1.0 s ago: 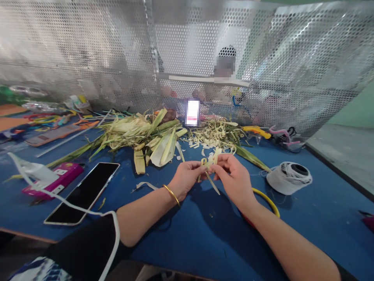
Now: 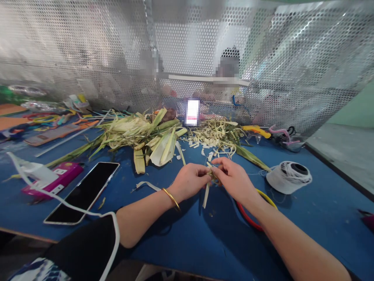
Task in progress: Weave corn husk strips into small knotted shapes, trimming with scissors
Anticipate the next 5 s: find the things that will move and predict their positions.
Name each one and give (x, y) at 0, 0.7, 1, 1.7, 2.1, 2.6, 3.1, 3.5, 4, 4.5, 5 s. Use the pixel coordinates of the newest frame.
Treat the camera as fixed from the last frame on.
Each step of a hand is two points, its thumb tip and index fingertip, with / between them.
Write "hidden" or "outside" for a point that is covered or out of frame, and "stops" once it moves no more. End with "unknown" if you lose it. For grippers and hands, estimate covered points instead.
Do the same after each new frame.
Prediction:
woven corn husk strip knot: (211, 173) (218, 181) (214, 177) (208, 170) (204, 166) (203, 166) (200, 163) (203, 166) (208, 170) (209, 171) (211, 174)
left hand: (209, 178)/(212, 185) (225, 188)/(222, 192) (223, 181)/(217, 188) (212, 175)/(212, 179) (208, 174)/(211, 176) (210, 164)/(207, 171) (205, 156)/(207, 166) (206, 164)/(206, 167) (215, 164)/(214, 176) (216, 168)/(214, 179) (216, 168)/(216, 182)
right hand: (212, 169)/(210, 168) (224, 157)/(225, 163) (222, 156)/(222, 162) (214, 168)/(216, 176) (201, 185)/(196, 186) (201, 189)/(197, 189) (207, 170)/(210, 163) (212, 169)/(215, 180) (213, 163)/(215, 169) (212, 163)/(214, 172) (224, 155)/(228, 148)

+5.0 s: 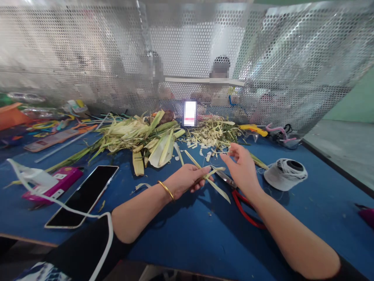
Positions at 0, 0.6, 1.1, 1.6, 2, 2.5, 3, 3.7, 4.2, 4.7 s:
woven corn husk strip knot: (208, 173) (212, 181) (202, 161) (203, 163) (200, 161) (202, 165) (206, 170) (202, 161) (199, 158) (210, 168)
left hand: (213, 168)/(214, 181) (217, 183)/(218, 191) (212, 165)/(211, 166) (209, 167)/(208, 164) (203, 162)/(206, 160) (207, 165)/(204, 167) (213, 165)/(206, 177) (209, 164)/(205, 163) (206, 161)/(203, 159) (212, 166)/(217, 169)
right hand: (221, 154)/(225, 148) (209, 164)/(213, 171) (200, 174)/(205, 184) (201, 178)/(211, 188) (209, 166)/(208, 166) (203, 173)/(209, 183) (210, 160)/(212, 168) (207, 166)/(211, 175) (204, 166)/(206, 177) (214, 158)/(216, 167)

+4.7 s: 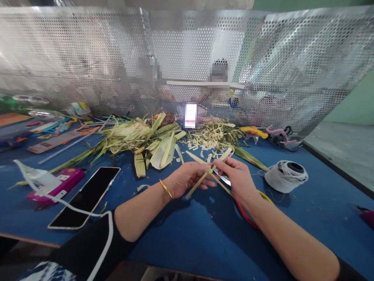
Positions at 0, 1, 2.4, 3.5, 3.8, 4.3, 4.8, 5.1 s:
woven corn husk strip knot: (210, 169) (205, 164) (207, 178) (207, 165) (207, 167) (199, 163) (207, 167) (210, 169)
left hand: (212, 168)/(218, 171) (206, 163)/(210, 164) (211, 177)/(212, 187) (211, 167)/(212, 167) (214, 169)/(214, 171) (201, 164)/(202, 165) (212, 173)/(214, 174) (214, 173)/(215, 176)
right hand: (214, 160)/(216, 168) (211, 169)/(207, 174) (215, 164)/(215, 168) (208, 171)/(205, 172) (209, 164)/(212, 170) (208, 170)/(204, 169) (212, 164)/(212, 170) (213, 166)/(217, 173)

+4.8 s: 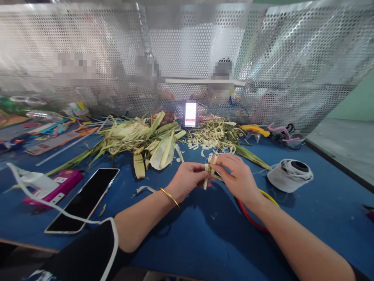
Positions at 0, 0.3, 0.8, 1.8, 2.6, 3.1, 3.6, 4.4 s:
woven corn husk strip knot: (209, 168) (211, 169) (208, 168) (207, 168) (210, 174) (217, 185) (215, 183) (203, 168)
left hand: (214, 173)/(216, 175) (216, 174)/(217, 177) (210, 172)/(211, 169) (210, 173)/(212, 171) (212, 181)/(217, 181) (225, 192)/(221, 196) (223, 189)/(220, 192) (214, 172)/(205, 178)
right hand: (214, 165)/(214, 170) (215, 166)/(219, 174) (213, 166)/(216, 169) (212, 168)/(216, 176) (211, 170)/(210, 174) (214, 165)/(216, 170) (213, 163)/(215, 168) (206, 182)/(201, 182)

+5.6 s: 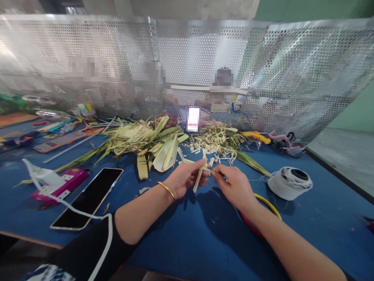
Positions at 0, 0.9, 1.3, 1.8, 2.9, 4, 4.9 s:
woven corn husk strip knot: (203, 166) (214, 177) (215, 187) (215, 188) (212, 169) (206, 168) (210, 172)
left hand: (210, 160)/(209, 170) (218, 178)/(217, 185) (224, 187)/(217, 195) (229, 197)/(221, 204) (220, 174)/(217, 174) (209, 165)/(210, 173) (211, 167)/(209, 174)
right hand: (213, 173)/(214, 180) (214, 169)/(219, 179) (214, 170)/(212, 165) (212, 173)/(216, 180) (225, 162)/(225, 162) (211, 174)/(213, 185) (213, 169)/(217, 181)

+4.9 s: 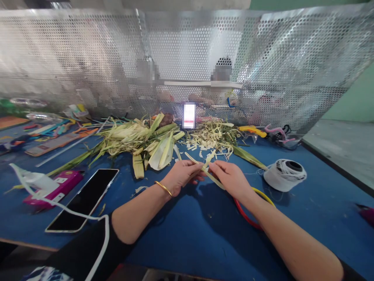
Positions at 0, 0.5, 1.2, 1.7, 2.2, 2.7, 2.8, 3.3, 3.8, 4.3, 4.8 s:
woven corn husk strip knot: (205, 168) (208, 175) (201, 164) (203, 158) (203, 167) (207, 175) (206, 175) (209, 187) (203, 170) (203, 168) (203, 166)
left hand: (206, 163)/(204, 171) (213, 178)/(209, 183) (207, 167)/(201, 164) (195, 154)/(203, 156) (205, 168)/(203, 166) (212, 171)/(213, 178) (212, 172)/(212, 179) (215, 185)/(212, 195) (206, 172)/(209, 176) (203, 168)/(204, 171) (209, 168)/(209, 165)
right hand: (208, 165)/(213, 177) (209, 164)/(214, 174) (201, 176)/(203, 187) (213, 165)/(218, 175) (207, 180)/(210, 188) (208, 164)/(212, 171) (210, 162)/(213, 168) (208, 168)/(209, 172) (211, 167)/(210, 171) (208, 172)/(208, 178) (198, 182)/(198, 185)

